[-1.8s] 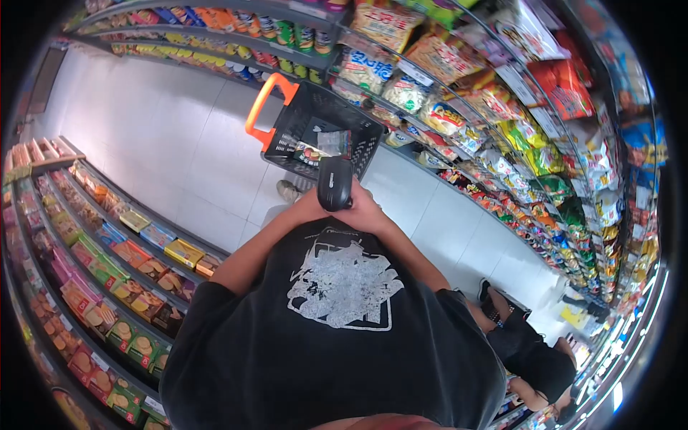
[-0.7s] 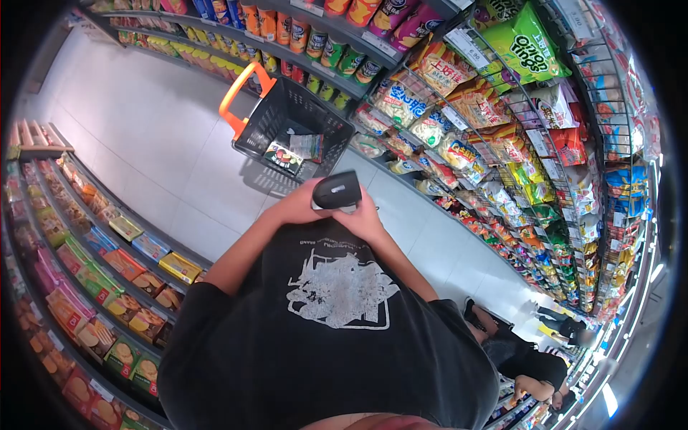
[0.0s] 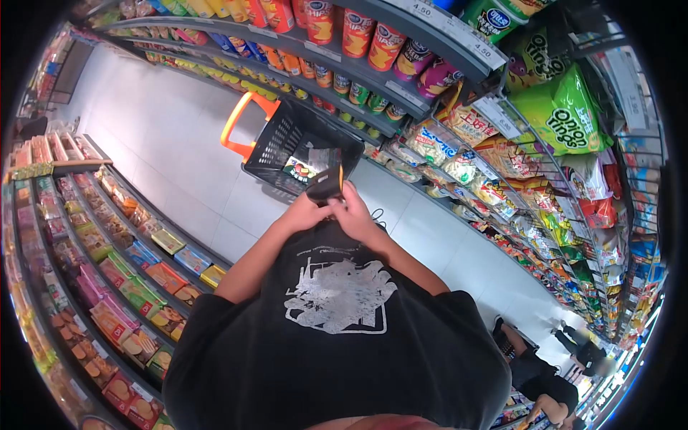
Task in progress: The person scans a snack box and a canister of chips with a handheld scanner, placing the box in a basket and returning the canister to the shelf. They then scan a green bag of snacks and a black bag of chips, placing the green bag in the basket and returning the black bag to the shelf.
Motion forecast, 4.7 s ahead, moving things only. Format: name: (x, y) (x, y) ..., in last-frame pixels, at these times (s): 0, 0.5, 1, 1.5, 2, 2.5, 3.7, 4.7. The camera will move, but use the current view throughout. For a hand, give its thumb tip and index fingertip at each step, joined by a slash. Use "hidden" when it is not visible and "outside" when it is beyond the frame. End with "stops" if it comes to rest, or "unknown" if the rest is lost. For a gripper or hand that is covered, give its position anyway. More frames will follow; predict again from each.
black handheld barcode scanner: (326, 187) (311, 154) (261, 163) (264, 165) (244, 146) (196, 120) (203, 109) (247, 100)
black shopping basket with orange handle: (301, 148) (293, 137) (273, 138) (260, 130) (238, 128) (221, 123) (235, 122) (235, 122)
yellow chip canister: hidden (233, 3) (233, 3) (233, 3) (233, 3) (233, 3) (233, 3) (165, 57)
left hand: (336, 208)/(338, 197) (253, 132)/(249, 118) (239, 113)/(239, 120) (209, 109)/(209, 116) (177, 111)/(177, 113) (176, 107)/(177, 105) (198, 13)/outside (131, 42)/(148, 30)
right hand: (331, 205)/(328, 183) (301, 172)/(310, 153) (245, 173)/(258, 162) (247, 172)/(258, 167) (231, 158)/(242, 147) (185, 131)/(197, 119) (192, 120)/(203, 109) (228, 110)/(241, 106)

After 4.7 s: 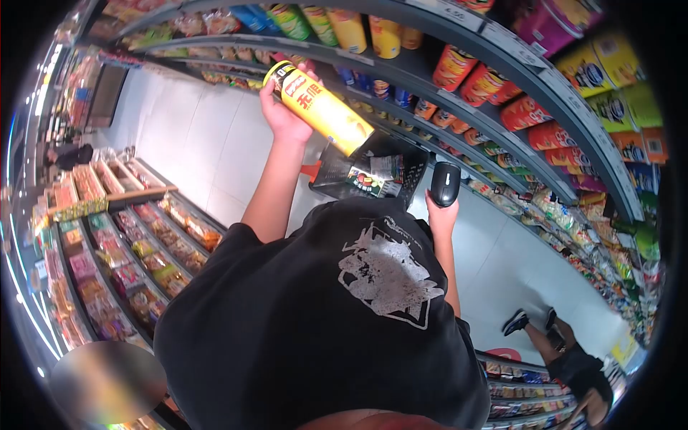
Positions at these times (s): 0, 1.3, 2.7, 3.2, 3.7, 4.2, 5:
black handheld barcode scanner: (445, 184) (368, 154) (375, 189) (343, 218) (320, 213) (329, 213) (338, 216)
yellow chip canister: (319, 107) (337, 129) (331, 141) (330, 153) (307, 154) (300, 154) (314, 155)
left hand: (269, 81)/(298, 65) (300, 108)/(331, 101) (299, 81)/(335, 94) (317, 94)/(349, 115) (269, 101)/(303, 113) (260, 106)/(291, 117) (281, 102)/(314, 116)
right hand: (424, 192)/(435, 187) (340, 184)/(354, 155) (349, 206)/(360, 195) (324, 230)/(354, 201) (304, 229)/(328, 191) (312, 233)/(332, 194) (314, 239)/(342, 196)

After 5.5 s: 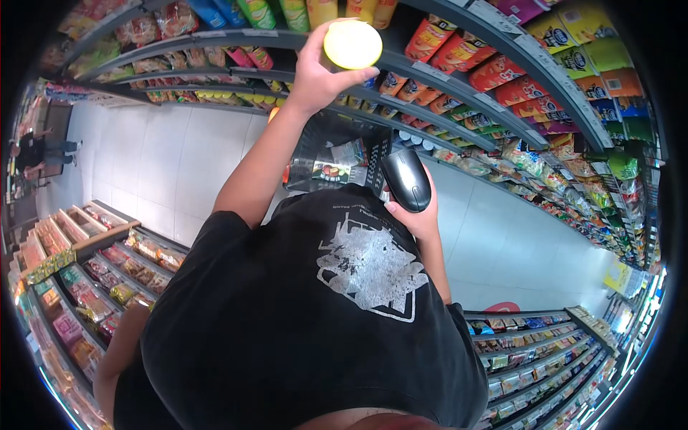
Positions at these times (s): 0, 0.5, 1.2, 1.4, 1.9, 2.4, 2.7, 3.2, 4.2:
black handheld barcode scanner: (406, 180) (446, 173) (431, 181) (417, 184) (384, 199) (430, 228) (477, 262) (514, 285) (569, 262)
black shopping basket with orange handle: (338, 156) (338, 156) (338, 156) (338, 156) (338, 156) (369, 165) (414, 178) (467, 195) (531, 218)
yellow chip canister: (353, 46) (386, 30) (399, 28) (402, 25) (392, 27) (392, 27) (392, 27) (392, 27) hidden
left hand: (373, 70)/(355, 28) (411, 50)/(402, 11) (428, 17)/outside (418, 11)/outside (265, 129)/(255, 123) (313, 138)/(309, 140) (362, 145)/(355, 145) (435, 163)/(426, 161) (518, 201)/(510, 204)
right hand: (385, 207)/(403, 162) (424, 191)/(443, 160) (407, 199)/(429, 169) (392, 203)/(414, 172) (359, 213)/(385, 189) (408, 239)/(430, 218) (463, 273)/(476, 250) (504, 290)/(512, 276) (564, 267)/(565, 263)

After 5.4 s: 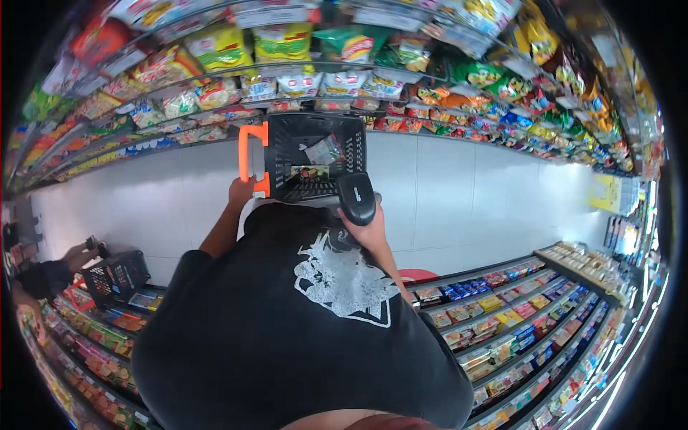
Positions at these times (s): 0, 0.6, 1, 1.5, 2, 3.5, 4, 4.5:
black handheld barcode scanner: (357, 199) (467, 199) (474, 202) (503, 191) (529, 181) (527, 169) (526, 170) (548, 177)
black shopping basket with orange handle: (315, 157) (407, 164) (429, 164) (463, 160) (484, 159) (578, 197) stops
green snack bag: (474, 73) (474, 73) (474, 73) (474, 73) (474, 73) (493, 86) (515, 107) (518, 165)
left hand: (254, 176)/(253, 183) (320, 180)/(305, 170) (353, 172)/(342, 161) (390, 170)/(378, 157) (417, 168)/(399, 157) (491, 90)/(489, 85) (516, 96)/(516, 90) (532, 130)/(530, 137)
right hand: (338, 213)/(350, 199) (458, 215)/(461, 201) (460, 212)/(465, 207) (496, 202)/(500, 189) (522, 190)/(524, 185) (519, 180)/(520, 174) (517, 180)/(519, 175) (543, 188)/(537, 169)

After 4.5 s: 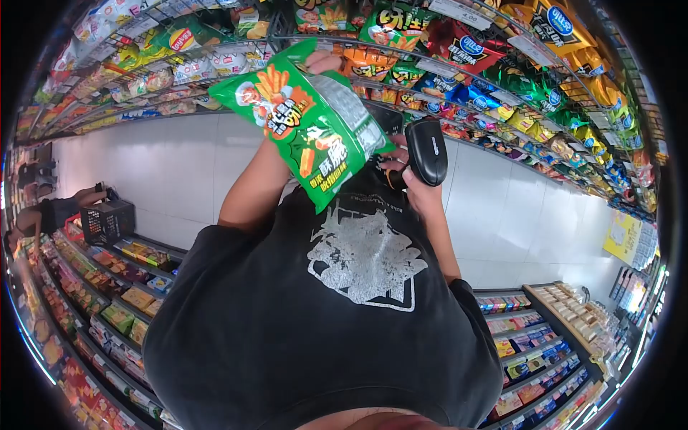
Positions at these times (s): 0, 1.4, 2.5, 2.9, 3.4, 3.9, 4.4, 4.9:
black handheld barcode scanner: (425, 152) (428, 135) (439, 138) (434, 150) (413, 159) (411, 162) (411, 163) (414, 158)
green snack bag: (306, 120) (362, 96) (368, 108) (340, 88) (327, 76) (329, 74) (333, 76) (335, 78)
left hand: (302, 55)/(304, 67) (342, 85)/(356, 89) (358, 121)/(357, 103) (332, 101)/(327, 83) (324, 89)/(315, 73) (325, 88)/(318, 72) (333, 94)/(318, 76) (335, 93)/(327, 78)
right hand: (399, 168)/(401, 137) (402, 151)/(411, 132) (411, 150)/(418, 138) (409, 163)/(413, 155) (391, 181)/(397, 162) (392, 184)/(398, 167) (392, 183)/(401, 169) (394, 176)/(402, 165)

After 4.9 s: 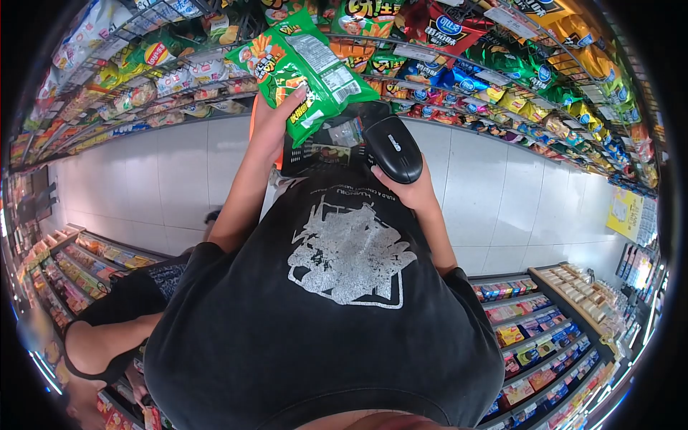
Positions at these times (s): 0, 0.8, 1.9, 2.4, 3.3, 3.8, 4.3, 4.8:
black handheld barcode scanner: (392, 148) (433, 130) (399, 122) (406, 129) (397, 131) (385, 131) (335, 127) (262, 136)
black shopping basket with orange handle: (332, 141) (332, 141) (332, 141) (332, 141) (332, 141) (325, 127) (300, 128) (270, 128)
green snack bag: (302, 74) (325, 85) (335, 142) (280, 50) (287, 17) stops
left hand: (302, 90)/(295, 76) (320, 99)/(314, 85) (326, 133)/(347, 104) (280, 52)/(248, 29) (277, 39)/(250, 29) (262, 126)/(263, 133) (263, 131)/(266, 139) (246, 137)/(250, 141)
right hand: (373, 170)/(381, 157) (405, 135)/(411, 134) (381, 137)/(383, 122) (387, 137)/(389, 134) (376, 142)/(379, 137) (367, 144)/(370, 139) (314, 143)/(320, 135) (244, 153)/(252, 142)

